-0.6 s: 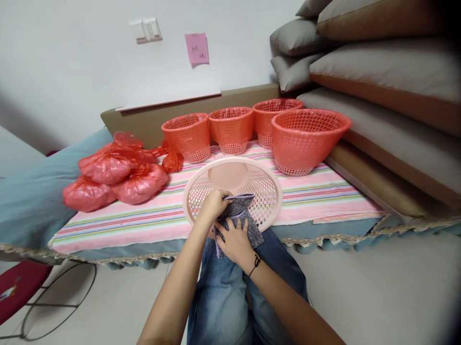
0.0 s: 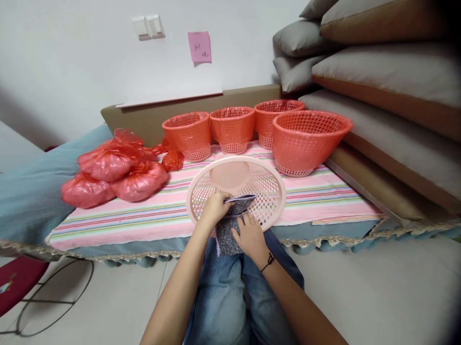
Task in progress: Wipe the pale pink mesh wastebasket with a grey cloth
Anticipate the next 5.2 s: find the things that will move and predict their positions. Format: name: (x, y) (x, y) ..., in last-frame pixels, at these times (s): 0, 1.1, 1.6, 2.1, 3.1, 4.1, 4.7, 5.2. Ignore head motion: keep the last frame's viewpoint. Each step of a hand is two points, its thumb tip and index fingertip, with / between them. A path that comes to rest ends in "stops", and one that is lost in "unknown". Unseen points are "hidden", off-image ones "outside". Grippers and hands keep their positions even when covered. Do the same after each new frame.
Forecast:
grey cloth with purple edging: (233, 223) (237, 231) (239, 230) (240, 232) (248, 234) (244, 253) (241, 242) (234, 223)
left hand: (231, 203)/(234, 203) (246, 256)/(253, 244) (243, 252)/(250, 235) (229, 247)/(238, 236) (241, 232)/(233, 219) (235, 234)/(229, 230) (234, 237)/(229, 223) (204, 227)/(203, 233)
right hand: (233, 227)/(237, 218) (261, 241)/(259, 235) (257, 236)/(262, 240) (262, 238)/(261, 230) (247, 241)/(249, 218) (248, 247)/(244, 228) (253, 232)/(245, 226) (239, 210)/(236, 207)

